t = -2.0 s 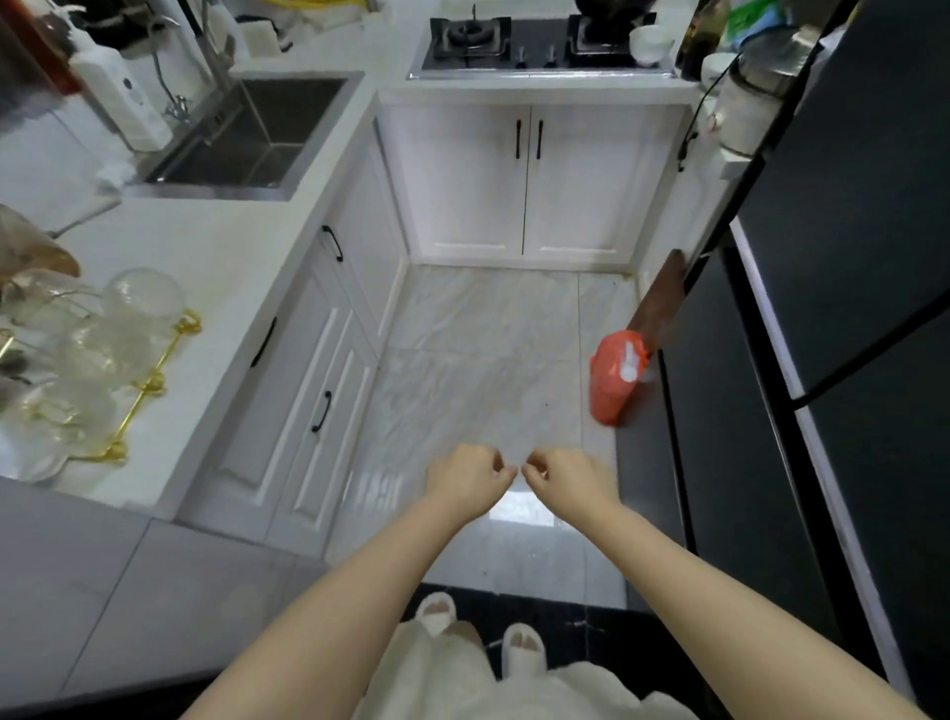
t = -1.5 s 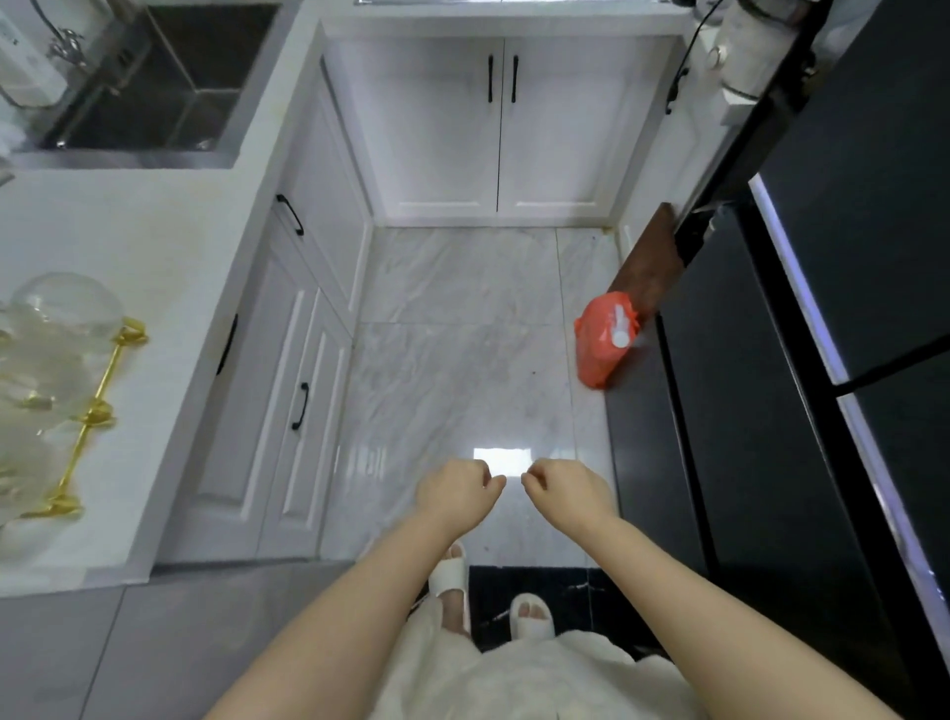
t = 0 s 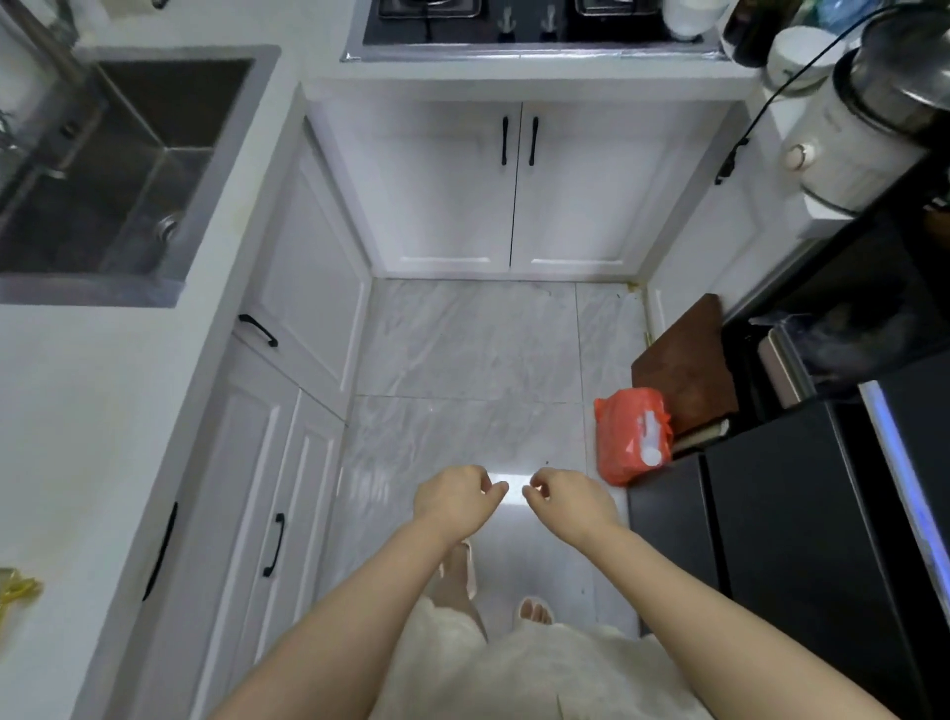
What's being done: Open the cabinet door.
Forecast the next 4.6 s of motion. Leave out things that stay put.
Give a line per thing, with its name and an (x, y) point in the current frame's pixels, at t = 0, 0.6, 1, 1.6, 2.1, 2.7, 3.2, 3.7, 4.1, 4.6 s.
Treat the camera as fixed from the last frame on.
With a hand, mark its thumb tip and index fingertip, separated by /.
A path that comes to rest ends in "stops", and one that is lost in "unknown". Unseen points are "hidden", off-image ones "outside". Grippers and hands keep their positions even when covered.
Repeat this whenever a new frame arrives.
white cabinet door: (430, 189) (430, 189) (430, 189) (430, 189) (430, 189) (430, 189) (426, 198) (429, 195) (412, 203) (380, 217)
left hand: (502, 478)/(487, 489) (468, 345)/(456, 358) (497, 286)/(484, 301) (501, 231)/(490, 246) (483, 164)/(475, 182) (498, 133)/(492, 137) (500, 142)/(506, 137) (497, 157)/(501, 157) (474, 162)/(457, 144) (426, 200)/(421, 188)
right hand: (529, 480)/(532, 480) (503, 341)/(509, 356) (521, 292)/(525, 295) (528, 231)/(533, 237) (498, 170)/(507, 180) (506, 138)/(512, 140) (507, 144)/(506, 132) (504, 140)/(511, 126) (490, 174)/(491, 163) (432, 209)/(428, 203)

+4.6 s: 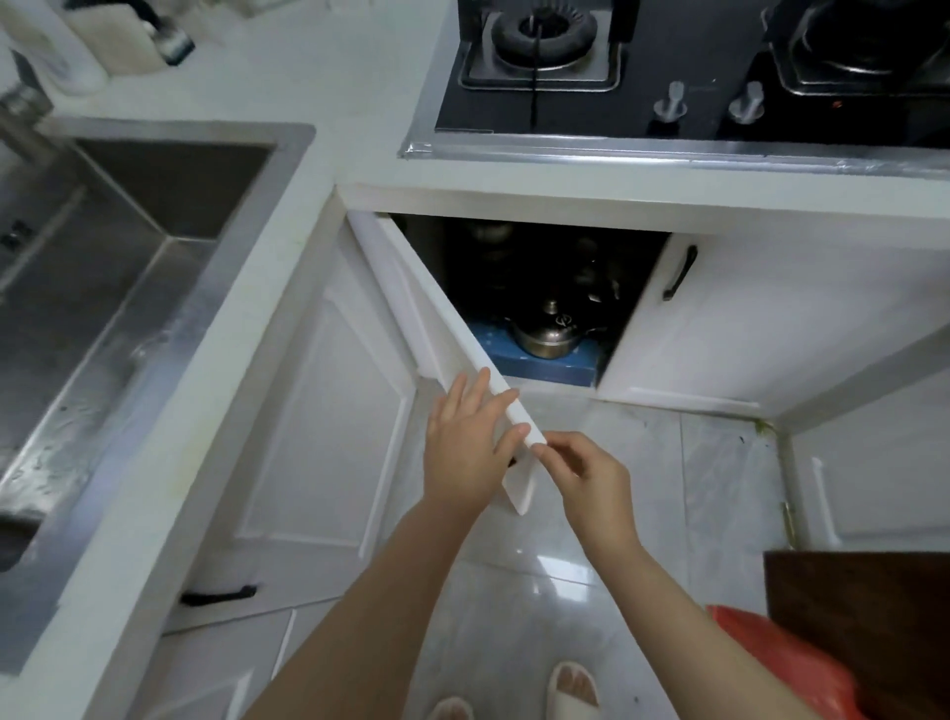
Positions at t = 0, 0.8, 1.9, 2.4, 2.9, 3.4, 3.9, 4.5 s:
white cabinet door: (438, 349) (404, 353) (355, 393) stops
white cabinet door: (757, 330) (757, 330) (757, 330) (757, 330) (775, 320) (779, 332) (834, 364) (886, 432)
left hand: (524, 418)/(515, 384) (305, 461)/(295, 389) (581, 393)/(561, 352) (671, 330)/(651, 303) (674, 267)/(662, 256) (686, 273)/(686, 275) (731, 356)/(738, 375) outside/(932, 555)
right hand: (535, 445)/(531, 444) (304, 509)/(307, 492) (614, 402)/(625, 381) (706, 330)/(717, 317) (687, 263)/(698, 264) (699, 284)/(702, 287) (782, 359)/(801, 336) outside

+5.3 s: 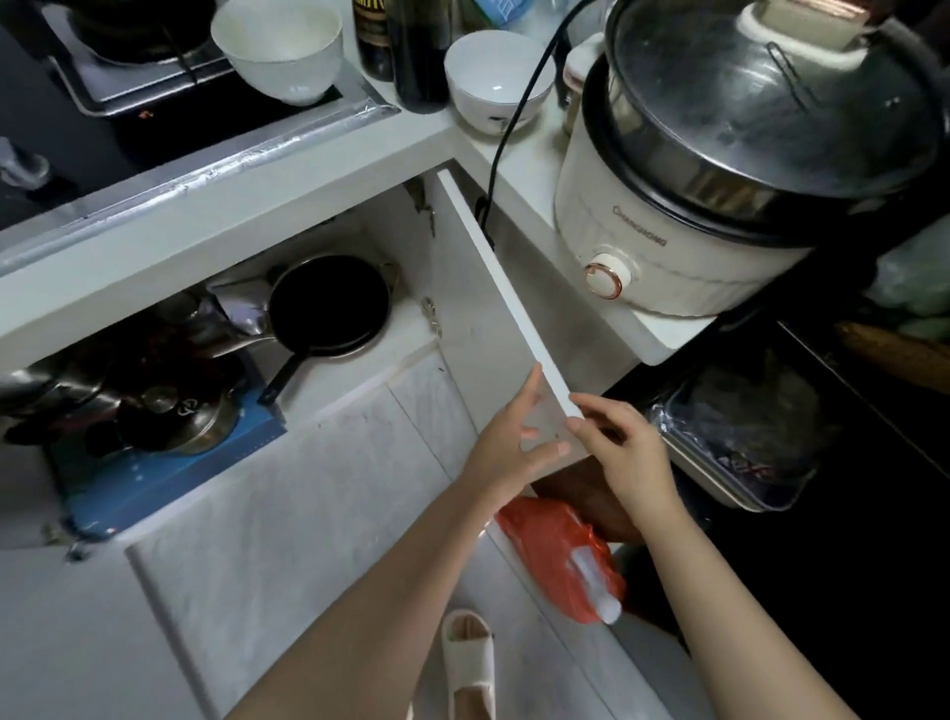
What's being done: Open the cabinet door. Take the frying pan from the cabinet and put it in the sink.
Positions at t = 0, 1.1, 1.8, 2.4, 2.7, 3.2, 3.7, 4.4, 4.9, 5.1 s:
white cabinet door: (490, 327) (493, 347) stops
black frying pan: (328, 303) (328, 303) (328, 303) (326, 314) (324, 317) (309, 322) (194, 427) outside hidden hidden
left hand: (569, 439)/(534, 360) (273, 503)/(274, 495) (258, 419)/(257, 417) (273, 391)/(272, 384) (276, 399)/(276, 388) (266, 421)/(262, 408) (130, 605)/(113, 592) unknown
right hand: (568, 422)/(567, 395) (297, 496)/(305, 462) (264, 415)/(276, 397) (276, 382)/(294, 362) (282, 386)/(293, 373) (273, 405)/(285, 383) (144, 569)/(161, 552) outside unknown

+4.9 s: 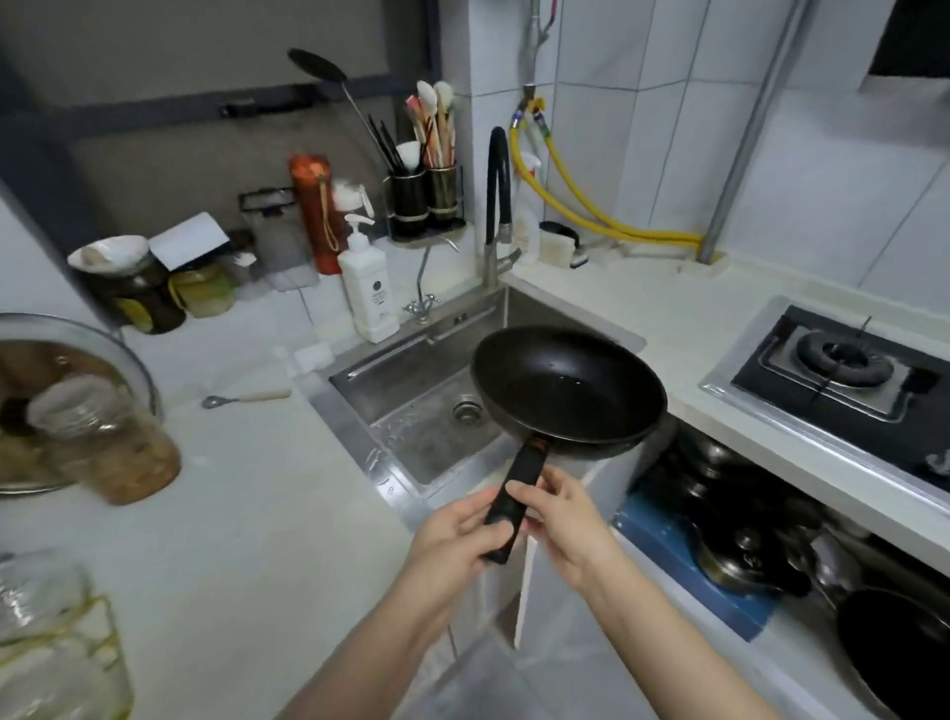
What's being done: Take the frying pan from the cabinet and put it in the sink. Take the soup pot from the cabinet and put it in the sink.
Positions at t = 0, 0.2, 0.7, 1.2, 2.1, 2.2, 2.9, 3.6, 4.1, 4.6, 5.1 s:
black frying pan: (568, 387) (503, 367) (447, 372) (449, 390) (452, 416) (453, 419) (460, 423) (455, 407) stops
left hand: (506, 537)/(504, 492) (436, 483)/(439, 449) (389, 444)/(392, 428) (407, 436)/(412, 420) (413, 469)/(414, 459) (415, 470)/(413, 459) (425, 473)/(424, 462) (501, 471)/(502, 457) (659, 559)/(648, 550) (799, 639)/(781, 630) (761, 580)/(742, 568)
right hand: (507, 487)/(508, 471) (439, 442)/(442, 435) (392, 420)/(396, 421) (410, 427)/(409, 420) (408, 453)/(427, 454) (412, 455)/(432, 454) (421, 465)/(434, 466) (513, 473)/(523, 468) (673, 560)/(684, 557) (831, 646)/(838, 644) (813, 607)/(825, 616)

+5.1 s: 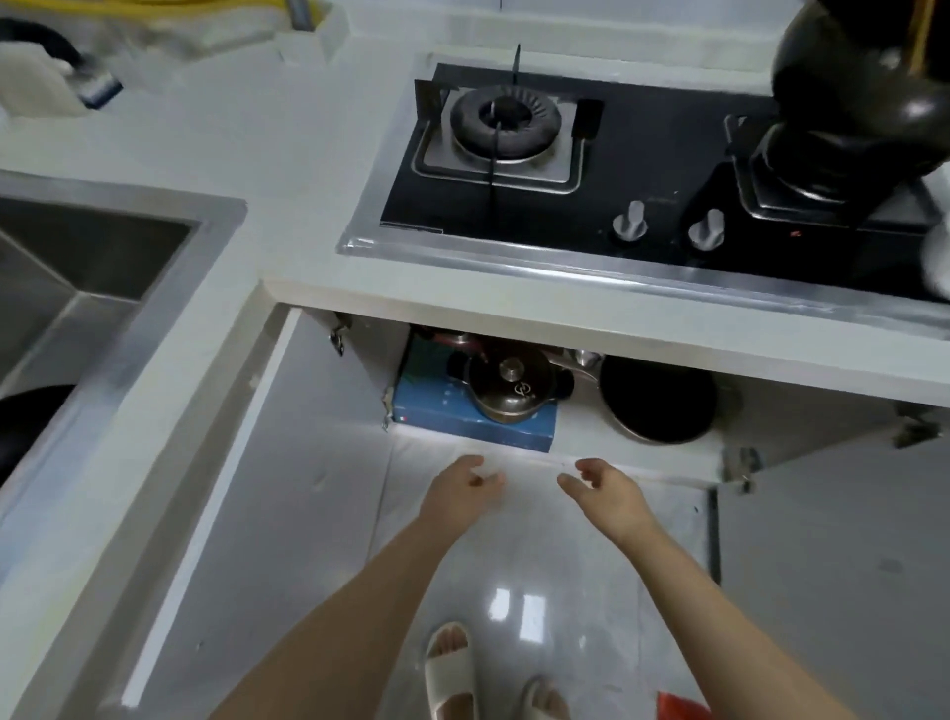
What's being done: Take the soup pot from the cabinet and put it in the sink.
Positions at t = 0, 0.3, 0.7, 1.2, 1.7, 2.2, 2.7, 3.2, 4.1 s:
steel soup pot with two black handles: (511, 389) (511, 389) (511, 389) (509, 392) (509, 418) (483, 467) (389, 524) outside outside
glass pot lid with knob: (511, 376) (511, 376) (511, 376) (510, 379) (509, 406) (480, 447) (378, 487) outside outside
left hand: (503, 474)/(486, 461) (489, 428)/(467, 418) (488, 401)/(462, 394) (487, 395)/(471, 379) (482, 424)/(473, 407) (443, 481)/(429, 456) (273, 597)/(238, 535) outside outside
right hand: (560, 474)/(577, 464) (538, 436)/(557, 429) (526, 410)/(544, 406) (517, 406)/(539, 391) (520, 434)/(537, 416) (507, 487)/(532, 455) (418, 604)/(469, 510) outside outside

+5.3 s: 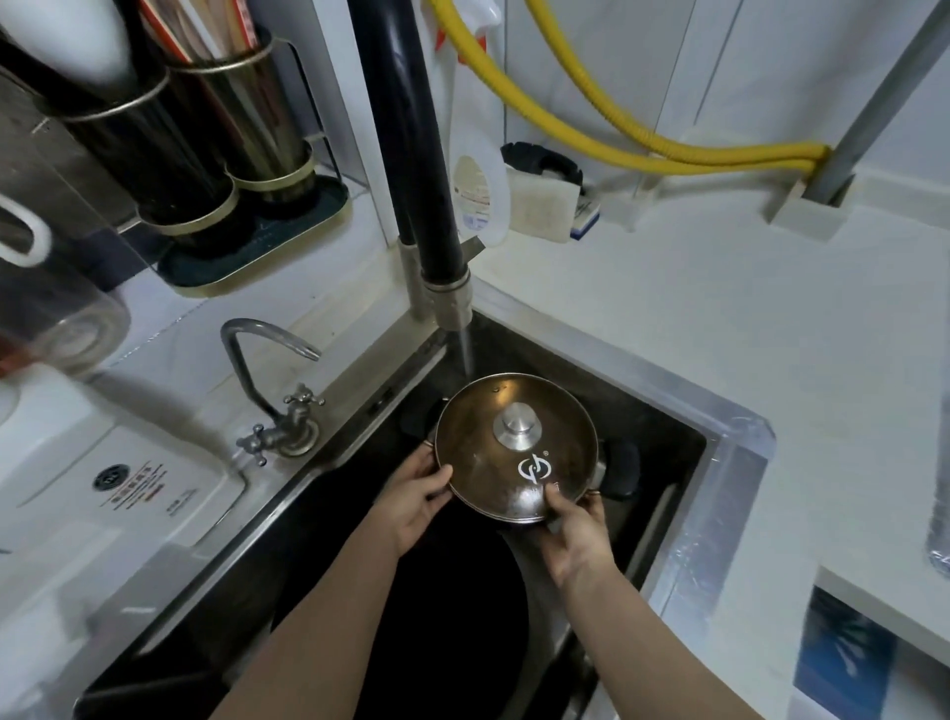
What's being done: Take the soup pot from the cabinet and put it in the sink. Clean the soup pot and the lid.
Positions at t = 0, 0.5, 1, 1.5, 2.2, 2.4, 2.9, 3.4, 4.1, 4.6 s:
steel soup pot with two black handles: (517, 453) (524, 472) (525, 471) (535, 467) stops
glass pot lid with knob: (517, 445) (524, 466) (525, 465) (529, 463) (529, 463) (529, 463) (529, 463) (531, 457) (534, 359) (627, 306)
left hand: (454, 471)/(455, 441) (465, 497)/(465, 467) (472, 503)/(456, 481) (512, 582)/(486, 550) (544, 546)/(549, 544) (541, 530)/(551, 530) (527, 447)/(518, 444) (530, 429)/(511, 434) (548, 328)/(508, 317) (646, 273)/(615, 263)
right hand: (537, 486)/(564, 464) (546, 510)/(572, 488) (532, 519)/(556, 497) (546, 572)/(531, 527) (593, 435)/(583, 439) (575, 374)/(566, 381) (485, 263)/(486, 247) (489, 271)/(473, 250) (558, 287)/(539, 276) (671, 263)/(662, 248)

